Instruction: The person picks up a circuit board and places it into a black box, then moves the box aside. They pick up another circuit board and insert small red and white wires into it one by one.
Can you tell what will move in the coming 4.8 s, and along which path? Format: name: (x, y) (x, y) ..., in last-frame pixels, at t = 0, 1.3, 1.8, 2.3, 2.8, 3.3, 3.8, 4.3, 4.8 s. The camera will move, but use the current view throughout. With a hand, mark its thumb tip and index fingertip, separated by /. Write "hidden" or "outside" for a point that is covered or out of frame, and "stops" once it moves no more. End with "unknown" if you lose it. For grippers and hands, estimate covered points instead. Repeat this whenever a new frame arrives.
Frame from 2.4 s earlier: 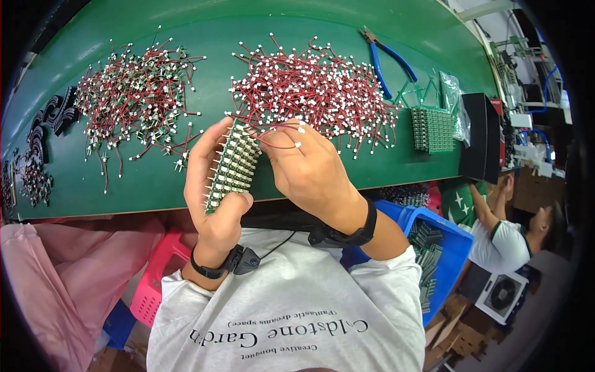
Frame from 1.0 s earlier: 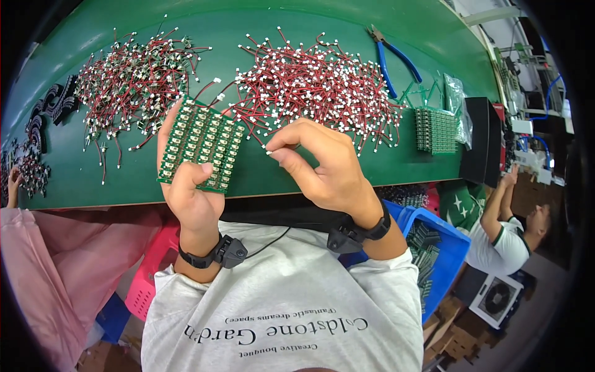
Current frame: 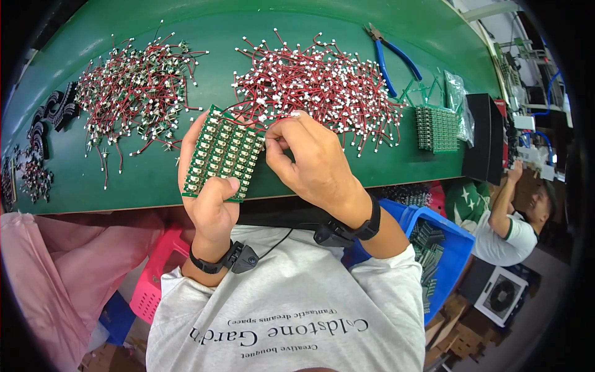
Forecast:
green circuit board panel: (224, 155) (180, 161) (176, 164) (215, 136) (231, 140) (233, 144) (232, 141) (237, 144) (212, 147)
red wire with white connectors: hidden hidden (246, 71) (251, 122) (257, 110) (265, 115) (262, 119) (259, 126) hidden
left hand: (227, 185)/(211, 113) (181, 181)/(173, 128) (179, 181)/(169, 142) (223, 155)/(210, 112) (242, 159)/(232, 113) (244, 161)/(224, 107) (244, 159)/(227, 110) (244, 162)/(229, 112) (219, 161)/(198, 117)
right hand: (275, 142)/(276, 138) (278, 152)/(263, 147) (257, 87)/(257, 80) (260, 120)/(257, 113) (247, 118)/(249, 106) (254, 118)/(253, 104) (256, 121)/(255, 106) (261, 115)/(261, 105) (305, 54)/(313, 47)

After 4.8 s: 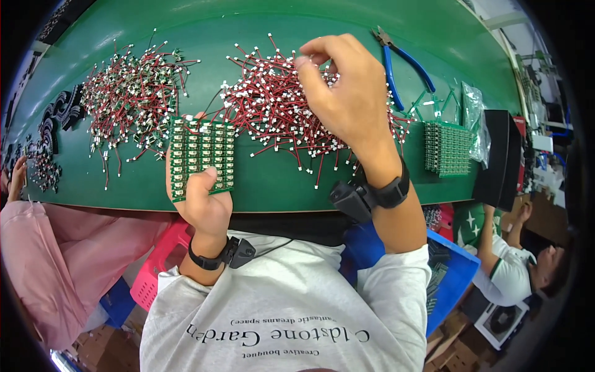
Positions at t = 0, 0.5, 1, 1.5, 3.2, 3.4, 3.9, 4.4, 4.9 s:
green circuit board panel: (203, 158) (211, 156) (205, 153) (216, 156) (215, 156) (216, 154) (202, 154) (211, 157) (210, 158)
red wire with white connectors: hidden (271, 67) (244, 116) (236, 132) hidden hidden hidden hidden hidden
red wire with white connectors: hidden hidden hidden hidden hidden (271, 75) (263, 89) (243, 129) (242, 130)
left hand: (209, 173)/(190, 128) (210, 174)/(201, 140) (209, 168)/(191, 126) (226, 175)/(204, 123) (222, 172)/(196, 122) (223, 171)/(198, 120) (206, 170)/(194, 141) (220, 176)/(193, 124) (219, 175)/(191, 124)
right hand: (299, 64)/(308, 56) (291, 78)/(297, 76) (258, 115)/(249, 108) (236, 134)/(239, 126) (274, 74)/(277, 70) (275, 74)/(280, 69) (272, 96)/(267, 89) (247, 131)/(248, 127) (242, 133)/(241, 127)

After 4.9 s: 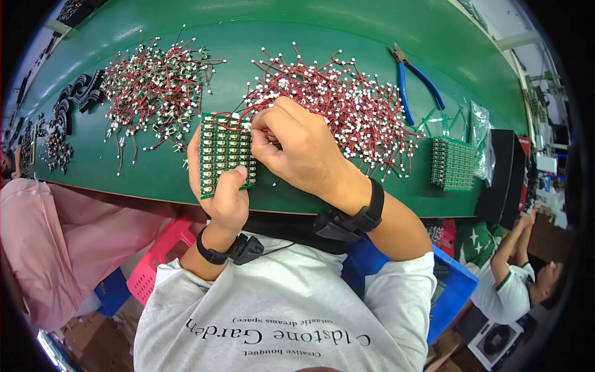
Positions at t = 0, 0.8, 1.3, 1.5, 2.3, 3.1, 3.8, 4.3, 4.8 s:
green circuit board panel: (228, 155) (223, 152) (225, 148) (228, 149) (228, 149) (225, 158) (200, 153) (227, 157) (241, 163)
red wire with white connectors: (261, 131) (254, 117) (255, 116) (256, 112) (261, 112) (254, 135) hidden hidden hidden
red wire with white connectors: hidden hidden hidden hidden hidden hidden hidden (276, 143) (295, 144)
left hand: (235, 173)/(212, 121) (221, 168)/(218, 144) (230, 163)/(221, 129) (228, 162)/(220, 132) (234, 167)/(219, 130) (233, 179)/(210, 120) (197, 168)/(194, 144) (224, 175)/(227, 130) (244, 188)/(232, 124)
right hand: (261, 134)/(261, 128) (260, 140)/(257, 132) (257, 139)/(255, 131) (260, 132)/(260, 125) (266, 132)/(265, 128) (264, 136)/(261, 127) (284, 179)/(278, 173) (282, 153)/(279, 144) (285, 156)/(289, 148)

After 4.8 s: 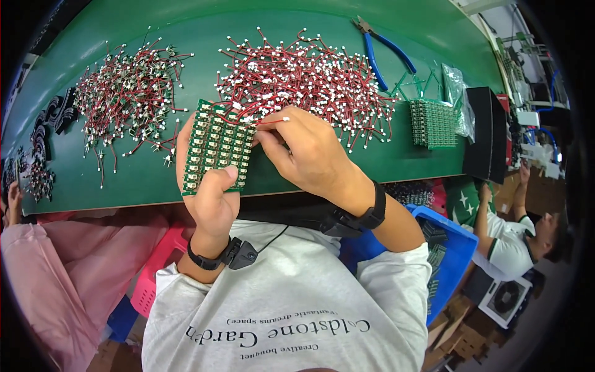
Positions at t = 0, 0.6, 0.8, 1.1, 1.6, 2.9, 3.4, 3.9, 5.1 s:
green circuit board panel: (219, 149) (221, 153) (223, 154) (225, 155) (215, 168) (202, 134) (224, 128) (224, 130) (177, 139)
red wire with white connectors: (271, 122) (265, 133) (263, 136) (265, 139) (253, 157) hidden hidden hidden hidden
red wire with white connectors: hidden hidden hidden hidden hidden (232, 117) (253, 105) (256, 108) hidden
left hand: (226, 173)/(205, 112) (232, 177)/(206, 110) (233, 178)/(210, 115) (233, 179)/(213, 117) (223, 195)/(207, 132) (210, 152)/(197, 105) (239, 143)/(207, 85) (238, 148)/(215, 88) (190, 158)/(161, 99)
right hand: (262, 136)/(265, 126) (262, 142)/(257, 130) (262, 141)/(257, 131) (258, 142)/(255, 132) (258, 148)/(253, 141) (242, 117)/(237, 108) (244, 109)/(243, 101) (244, 110)/(246, 104) (262, 47)/(256, 18)

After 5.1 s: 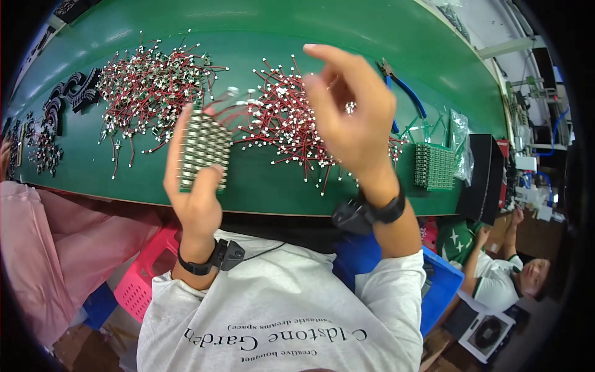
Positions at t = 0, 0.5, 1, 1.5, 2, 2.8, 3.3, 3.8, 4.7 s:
green circuit board panel: (205, 149) (200, 149) (204, 140) (214, 136) (232, 143) (234, 144) (192, 145) (183, 144) (232, 136)
red wire with white connectors: hidden (286, 62) (287, 75) (238, 141) (245, 129) (246, 125) hidden hidden hidden
red wire with white connectors: hidden hidden hidden hidden hidden hidden (276, 70) (251, 69) (250, 130)
left hand: (216, 169)/(196, 107) (205, 167)/(189, 109) (209, 154)/(191, 101) (222, 151)/(200, 96) (247, 149)/(224, 100) (241, 163)/(222, 103) (203, 157)/(176, 104) (192, 156)/(170, 103) (248, 139)/(227, 94)
right hand: (302, 82)/(303, 54) (293, 72)/(300, 67) (296, 77)/(293, 70) (244, 140)/(249, 135) (248, 134)/(248, 128) (249, 127)/(254, 123) (278, 73)/(282, 70) (269, 59)/(270, 55) (247, 135)/(254, 127)

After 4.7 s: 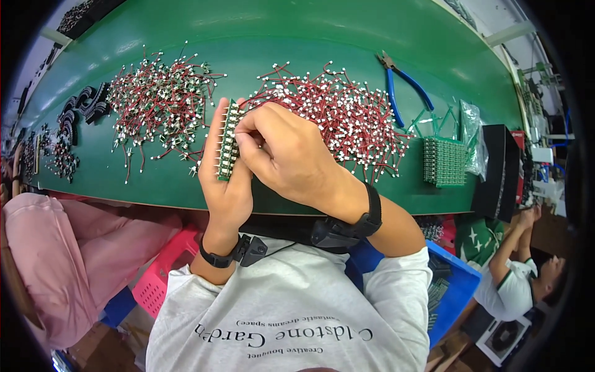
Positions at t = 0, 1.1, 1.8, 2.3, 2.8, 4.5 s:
green circuit board panel: (230, 140) (231, 153) (182, 152) (204, 145) (222, 140) (178, 153)
left hand: (244, 142)/(223, 101) (236, 168)/(219, 115) (189, 162)/(166, 117) (214, 153)/(185, 107) (237, 144)/(213, 104) (185, 162)/(160, 121)
right hand: (242, 139)/(247, 130) (251, 144)/(242, 139) (249, 137)/(247, 126) (247, 132)/(239, 123) (239, 141)/(234, 133) (260, 133)/(253, 116)

